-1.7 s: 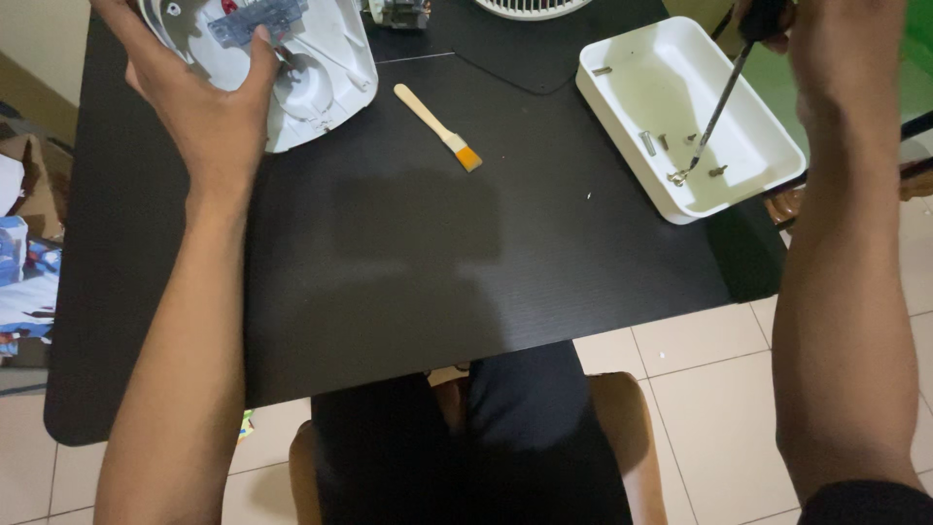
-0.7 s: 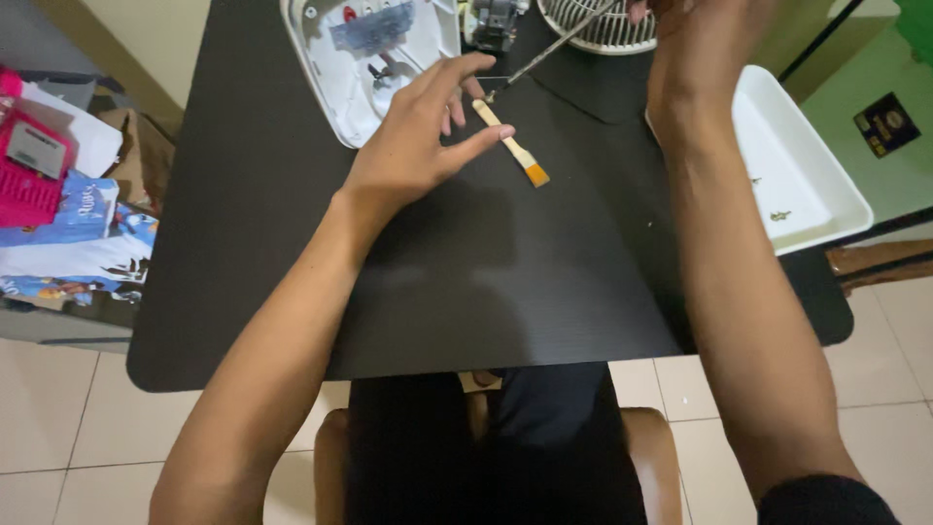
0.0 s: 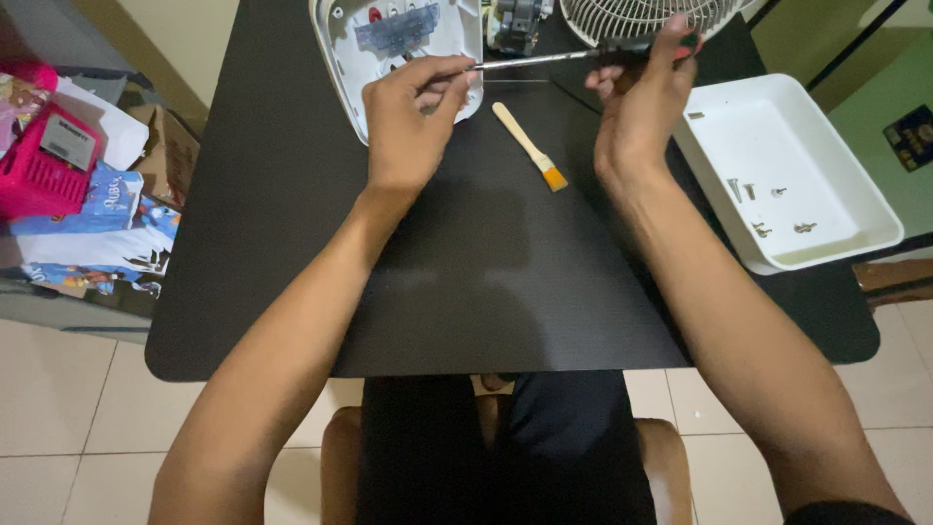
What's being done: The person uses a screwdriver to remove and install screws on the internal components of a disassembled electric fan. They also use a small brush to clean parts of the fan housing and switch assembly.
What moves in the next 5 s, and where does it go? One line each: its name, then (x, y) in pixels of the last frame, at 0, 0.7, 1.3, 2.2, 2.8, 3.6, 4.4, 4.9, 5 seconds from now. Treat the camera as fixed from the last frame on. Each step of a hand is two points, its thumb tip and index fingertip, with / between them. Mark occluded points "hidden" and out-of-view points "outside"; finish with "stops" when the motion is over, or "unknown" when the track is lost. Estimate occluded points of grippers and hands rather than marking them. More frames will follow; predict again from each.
black and red screwdriver: (590, 54) (584, 66) (584, 70) (571, 65) (576, 65) (587, 46) (589, 64) (709, 38) (735, 33)
small metal screw: (471, 69) (476, 61) (483, 65) (464, 50) (469, 60) (469, 23) hidden hidden hidden
left hand: (471, 79)/(472, 62) (465, 73)/(467, 47) (470, 75)/(476, 49) (457, 62)/(455, 34) (460, 72)/(467, 45) (394, 44)/outside (512, 97)/(511, 44) (517, 73)/(532, 54) (583, 106)/(598, 88)
right hand: (682, 26)/(657, 32) (664, 44)/(630, 68) (651, 39)/(621, 68) (623, 48)/(631, 56) (639, 32)/(632, 58) (658, 33)/(647, 48) (649, 42)/(633, 61) (907, 14)/(853, 28) outside/(930, 66)

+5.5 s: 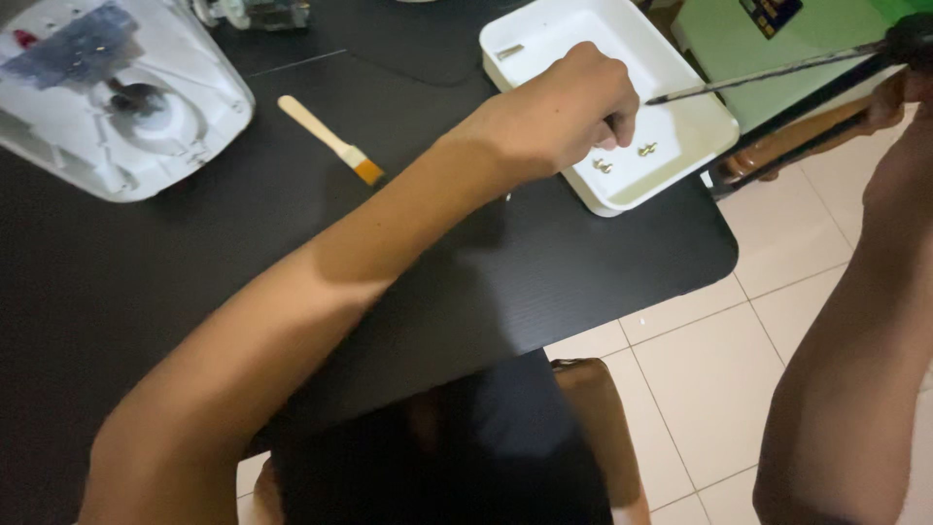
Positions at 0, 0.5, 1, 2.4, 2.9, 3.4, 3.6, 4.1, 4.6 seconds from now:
black and red screwdriver: (853, 52) (811, 86) (807, 89) outside outside outside outside (319, 17) outside
small metal screw: (644, 152) (644, 152) (635, 146) (128, 29) (128, 29) (142, 34) (148, 33) (140, 38) (167, 10)
left hand: (607, 138)/(616, 136) (603, 130)/(615, 135) (596, 120)/(614, 130) (84, 65)/(47, 25) (86, 56)/(53, 23) (102, 53)/(64, 20) (95, 53)/(60, 15) (75, 69)/(49, 37) (107, 80)/outside
right hand: outside/(890, 114) (931, 105)/(876, 133) (919, 101)/(861, 132) outside outside outside outside outside/(385, 7) outside

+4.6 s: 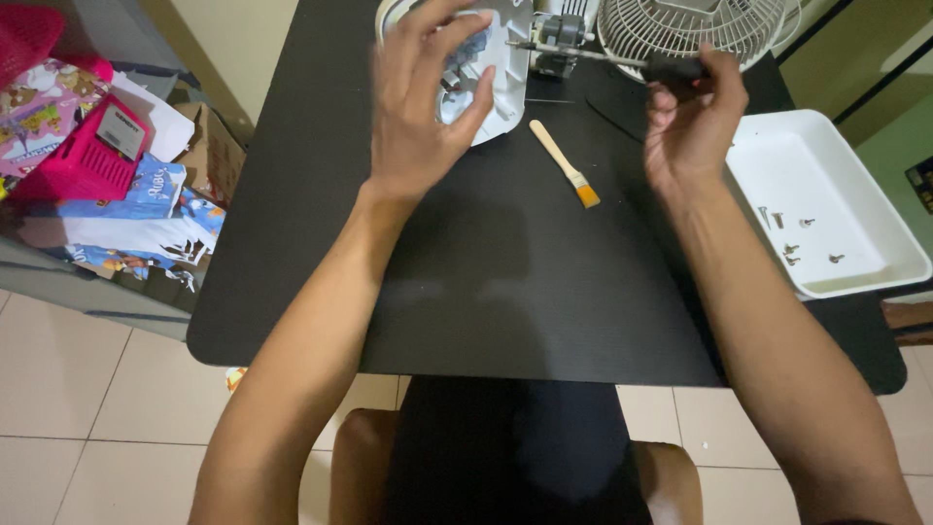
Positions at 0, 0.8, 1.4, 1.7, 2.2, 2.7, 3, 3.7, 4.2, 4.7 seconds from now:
black and red screwdriver: (630, 63) (627, 59) (605, 71) (601, 70) (586, 76) (581, 78) (576, 80) (566, 67) (575, 68) (575, 66)
small metal screw: (510, 44) (500, 29) (490, 30) (493, 21) (489, 27) (485, 30) (480, 29) (472, 27) stops
left hand: (485, 75)/(464, 20) (457, 52)/(407, 11) (457, 46)/(403, 0) (449, 43)/(411, 15) (452, 45)/(420, 16) (451, 45)/(423, 20) (452, 46)/(422, 19) (446, 43)/(408, 12) stops
right hand: (711, 46)/(694, 69) (707, 54)/(707, 60) (668, 74)/(693, 66) (655, 82)/(684, 72) (626, 94)/(660, 89) (620, 97)/(655, 90) (609, 100)/(644, 93) (587, 95)/(642, 74) (638, 78)/(659, 80) (620, 95)/(658, 77)

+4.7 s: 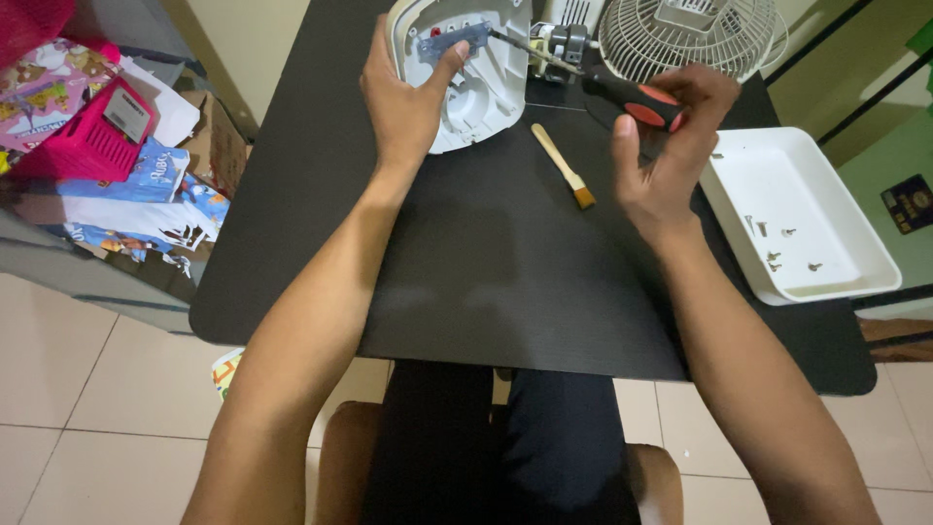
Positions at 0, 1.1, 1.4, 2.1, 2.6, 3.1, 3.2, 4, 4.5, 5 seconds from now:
black and red screwdriver: (586, 76) (580, 72) (580, 69) (576, 74) (570, 87) (565, 91) (560, 95) (568, 85) stops
left hand: (463, 47)/(431, 19) (462, 46)/(421, 11) (460, 46)/(422, 12) (457, 47)/(420, 13) (459, 45)/(420, 10) (456, 44)/(415, 9) (456, 43)/(417, 10) stops
right hand: (627, 105)/(663, 90) (615, 93)/(657, 80) (619, 98)/(658, 82) (617, 95)/(651, 88) (606, 94)/(627, 97) (586, 117)/(611, 103) (578, 126)/(604, 107) (582, 113)/(613, 90) stops

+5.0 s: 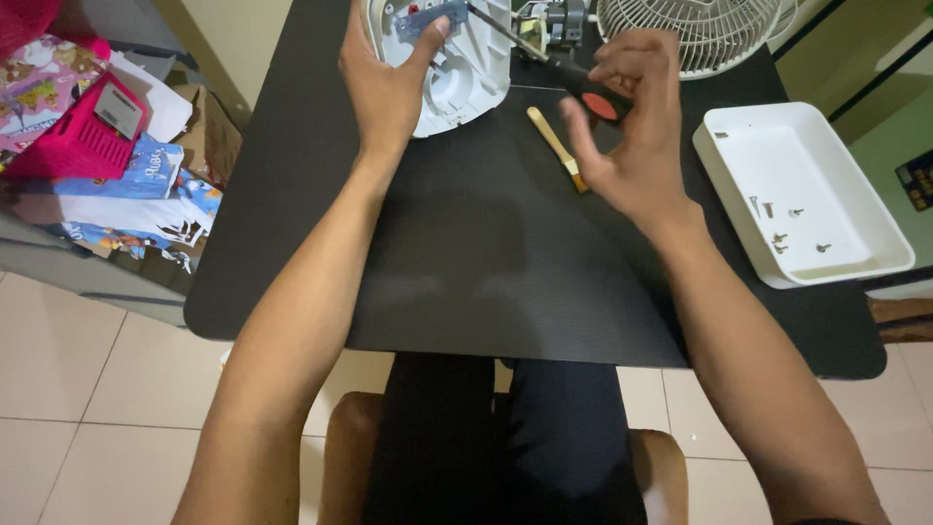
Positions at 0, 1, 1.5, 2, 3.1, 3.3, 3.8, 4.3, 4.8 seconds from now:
black and red screwdriver: (551, 64) hidden hidden (924, 219) (903, 126) (725, 61) (675, 53) (664, 55) (660, 54)
small metal screw: (824, 246) (824, 246) (824, 246) (874, 237) (729, 167) (591, 122) (528, 99) (523, 69) (520, 69)
left hand: (443, 23)/outside (445, 46)/(385, 13) (598, 187)/(615, 168) (716, 241)/(726, 230) (595, 155)/(606, 103) (561, 124)/(561, 74) (518, 109)/(524, 86) (502, 88)/(505, 41) (502, 88)/(508, 19)

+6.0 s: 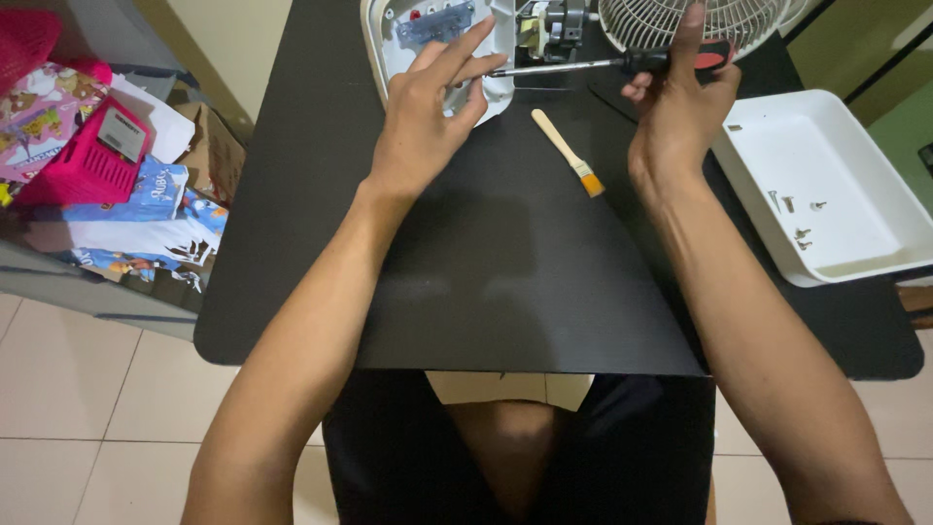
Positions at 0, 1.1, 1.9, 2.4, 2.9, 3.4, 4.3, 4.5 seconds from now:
black and red screwdriver: (615, 63) (603, 58) (559, 55) (526, 71) (526, 73) (509, 83) (498, 95) (501, 87)
small metal screw: (483, 74) (472, 66) (434, 26) (407, 39) (410, 37) (404, 41) stops
left hand: (482, 82)/(488, 15) (470, 77)/(479, 12) (424, 58)/outside (419, 48)/outside (421, 49)/outside stops
right hand: (696, 24)/(700, 45) (687, 24)/(686, 37) (601, 75)/(652, 55) (560, 91)/(611, 75) (562, 94)/(610, 80) (538, 109)/(591, 83) (529, 114)/(576, 93) (550, 121)/(595, 90)

